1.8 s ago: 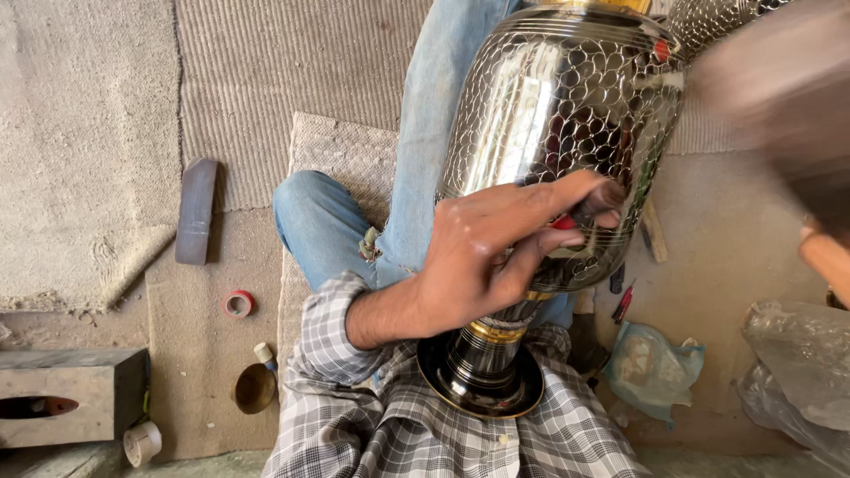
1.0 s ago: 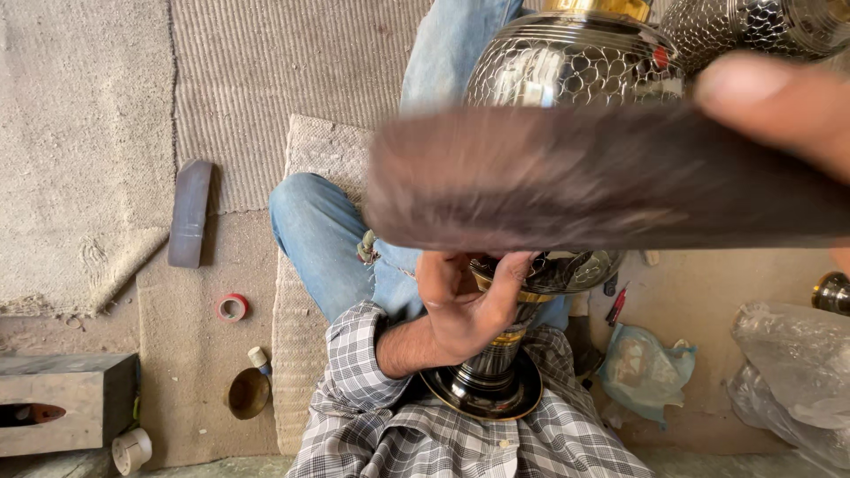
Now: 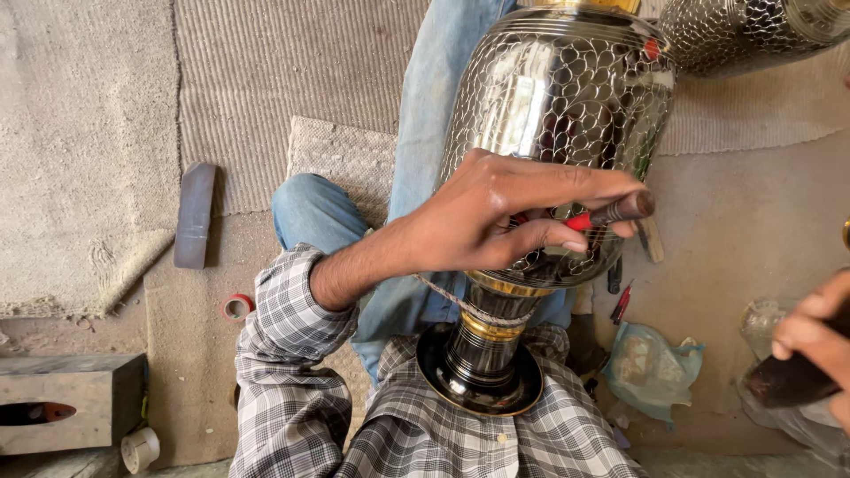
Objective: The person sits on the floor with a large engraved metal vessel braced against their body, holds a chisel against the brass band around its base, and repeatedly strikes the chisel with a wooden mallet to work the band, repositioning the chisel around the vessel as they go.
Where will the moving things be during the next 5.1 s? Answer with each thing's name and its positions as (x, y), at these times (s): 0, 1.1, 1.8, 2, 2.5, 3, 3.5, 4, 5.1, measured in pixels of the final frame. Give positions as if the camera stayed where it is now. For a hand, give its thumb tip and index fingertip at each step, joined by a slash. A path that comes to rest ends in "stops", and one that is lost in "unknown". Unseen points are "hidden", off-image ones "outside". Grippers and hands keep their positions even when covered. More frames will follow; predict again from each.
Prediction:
small metal chisel with red band: (604, 214) (583, 205) (563, 220) (572, 224) (605, 243) (621, 289) (613, 317) (607, 315) (639, 261)
dark wooden mallet stick: (804, 374) (786, 164) (770, 190) (779, 198) (798, 245) (729, 304) (748, 373) (691, 353) (757, 367)
left hand: (585, 242)/(628, 186) (566, 231)/(594, 172) (556, 250)/(571, 198) (564, 249)/(587, 202) (571, 244)/(625, 229) (566, 253)/(670, 275) (583, 307)/(677, 323) (581, 304)/(663, 331) (607, 282)/(689, 251)
right hand: (789, 324)/(805, 319) (739, 208)/(748, 204) (745, 282)/(736, 256) (752, 287)/(750, 269) (746, 301)/(754, 282) (725, 305)/(734, 317) (667, 311)/(706, 318) (681, 317)/(701, 319) (694, 311)/(725, 324)

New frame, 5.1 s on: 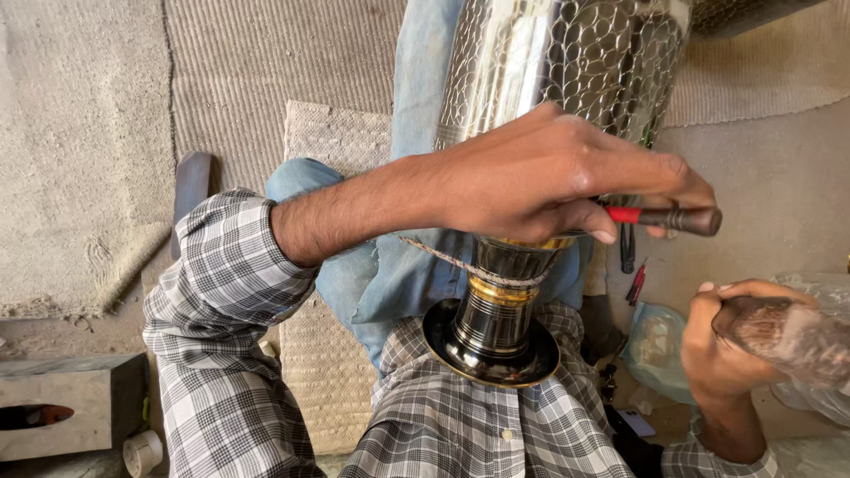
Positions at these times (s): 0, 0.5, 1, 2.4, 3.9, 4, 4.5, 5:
small metal chisel with red band: (657, 218) (623, 265) (592, 184) (503, 158) (627, 232) (631, 250) (624, 272) (624, 267)
dark wooden mallet stick: (786, 339) (706, 307) (757, 224) (701, 161) (770, 257) (741, 270) (769, 347) (760, 336)
left hand: (624, 244)/(712, 201) (579, 262)/(674, 261) (585, 193)/(626, 159) (528, 189)/(503, 147) (555, 216)/(657, 204) (568, 236)/(658, 222) (582, 275)/(672, 261) (581, 262)/(663, 266)
right hand: (714, 285)/(748, 295) (710, 297)/(749, 299) (710, 271)/(803, 227) (785, 178)/(762, 176) (729, 286)/(735, 274) (723, 290)/(727, 288) (695, 302)/(727, 293) (695, 300)/(729, 304)

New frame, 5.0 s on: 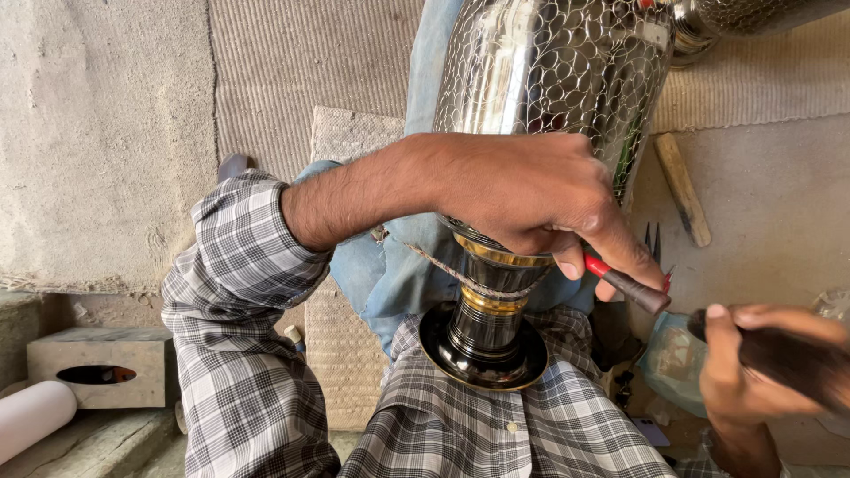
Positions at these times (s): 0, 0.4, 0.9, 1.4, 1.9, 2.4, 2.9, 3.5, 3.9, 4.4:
small metal chisel with red band: (624, 283) (622, 272) (577, 189) (496, 189) (556, 195) (605, 218) (620, 260) (621, 290) (631, 243) (582, 200)
dark wooden mallet stick: (790, 358) (726, 304) (756, 209) (841, 23) (756, 79) (790, 192) (728, 290) (829, 381) (830, 301) (743, 195)
left hand: (583, 275)/(663, 285) (583, 268)/(663, 263) (573, 203)/(599, 165) (529, 202)/(483, 164) (555, 219)/(558, 165) (572, 232)/(609, 197) (591, 257)/(663, 240) (578, 278)/(673, 296) (546, 236)/(662, 217) (571, 229)/(591, 169)
right hand: (723, 315)/(759, 321) (736, 296)/(754, 310) (757, 279)/(797, 236) (737, 129)/(749, 85) (760, 150)/(764, 116) (779, 248)/(772, 226) (738, 309)/(752, 282) (743, 337)/(739, 325) (770, 296)/(798, 302) (805, 226)/(820, 234)

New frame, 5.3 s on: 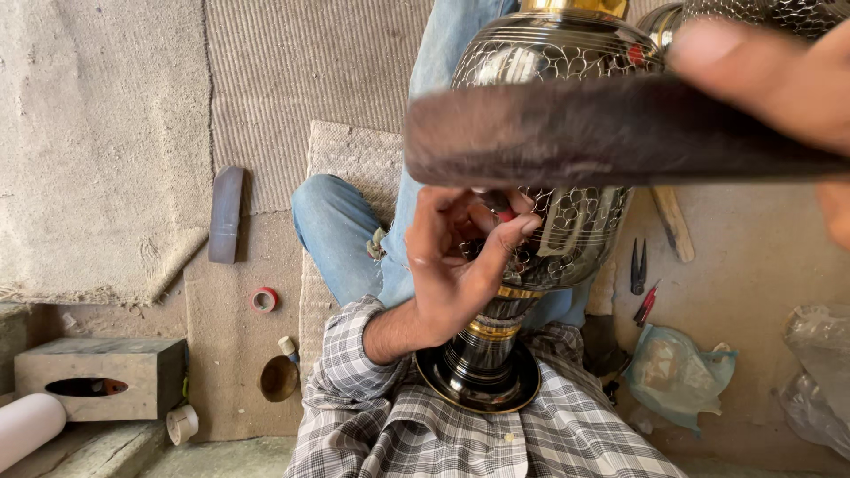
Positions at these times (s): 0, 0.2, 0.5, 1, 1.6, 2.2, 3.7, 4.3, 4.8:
small metal chisel with red band: (497, 204) (493, 203) (541, 198) (599, 220) (618, 233) (625, 272) (535, 213) (544, 184) (588, 215)
dark wooden mallet stick: (631, 133) (637, 68) (669, 147) (824, 163) (784, 249) (812, 324) (670, 165) (706, 89) (724, 94)
left hand: (522, 221)/(488, 194) (525, 219)/(487, 187) (549, 220)/(541, 162) (573, 245)/(610, 192) (582, 253)/(645, 219) (573, 260)/(670, 258) (545, 230)/(540, 170) (548, 219)/(544, 155) (560, 238)/(603, 186)
right hand: (747, 139)/(702, 111) (740, 143)/(674, 110) (754, 149)/(699, 97) (761, 241)/(783, 237) (734, 286)/(767, 263) (750, 318)/(751, 306) (749, 176)/(754, 152) (741, 162)/(731, 122) (737, 138)/(715, 80)

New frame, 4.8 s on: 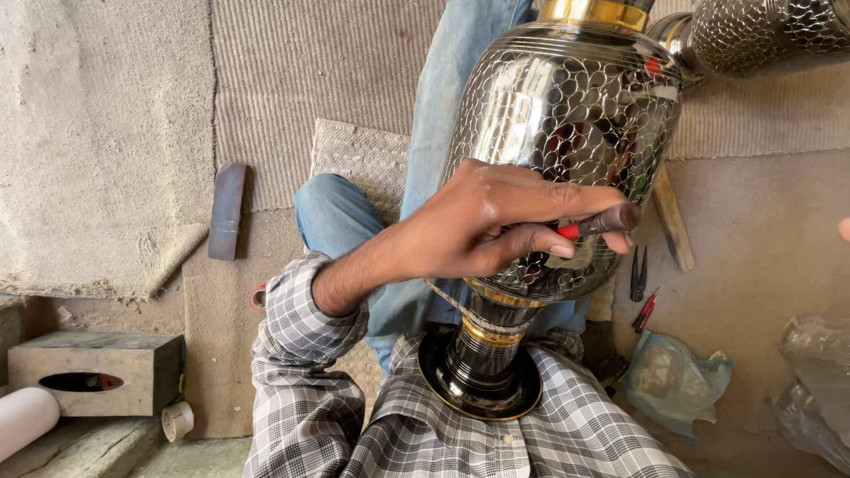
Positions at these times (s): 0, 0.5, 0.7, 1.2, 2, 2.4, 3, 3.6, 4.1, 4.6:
small metal chisel with red band: (595, 223) (549, 196) (498, 227) (549, 218) (623, 204) (624, 223) (632, 249) (629, 283) (620, 306) (668, 239)
dark wooden mallet stick: (730, 104) (750, 110) (739, 122) (689, 346) (711, 309) (744, 352) (745, 273) (765, 340) (769, 383) (739, 326)
left hand: (565, 245)/(612, 195) (547, 230)/(557, 168) (523, 272)/(523, 240) outside (603, 231)/(670, 180) (584, 233)/(668, 200) (591, 263)/(682, 233) (588, 284)/(682, 281) (582, 295)/(666, 314) (618, 253)/(705, 222)
right hand: (742, 149)/(722, 90) (708, 167)/(683, 93) (710, 187)/(701, 99) (572, 307)/(682, 300) (618, 312)/(696, 283) (713, 337)/(771, 330) (680, 297)/(726, 284) (685, 315)/(727, 304) (691, 323)/(720, 328) (648, 314)/(741, 305)

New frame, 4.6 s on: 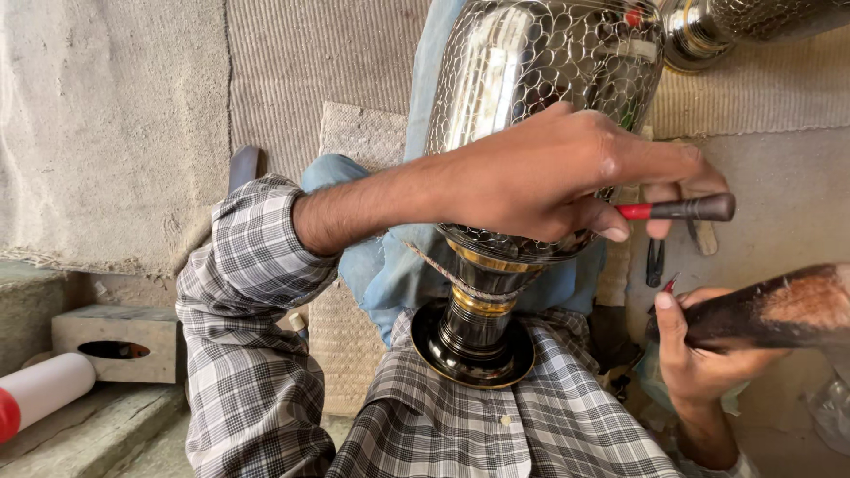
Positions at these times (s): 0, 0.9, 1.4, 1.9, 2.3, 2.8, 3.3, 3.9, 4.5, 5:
small metal chisel with red band: (671, 210) (640, 255) (636, 262) (637, 212) (591, 176) (536, 175) (498, 178) (541, 165) (630, 241) (616, 205)
dark wooden mallet stick: (764, 312) (754, 315) (756, 320) (791, 242) (744, 174) (675, 72) (644, 101) (742, 38) (789, 323) (826, 244)
left hand: (619, 228)/(709, 190) (600, 260)/(688, 257) (596, 256)/(690, 267) (594, 224)/(668, 182) (559, 206)/(591, 145) (533, 202)/(529, 158) (521, 197)/(489, 159) (548, 198)/(542, 135) (572, 233)/(668, 223) (576, 221)/(638, 172)
right hand: (665, 300)/(766, 289) (673, 303)/(753, 293) (677, 299)/(706, 302) (722, 268)/(765, 243) (765, 196)/(781, 194) (742, 139)/(720, 130) (680, 96)/(648, 81) (662, 109)/(653, 85) (769, 302)/(783, 299) (765, 262)/(782, 242)

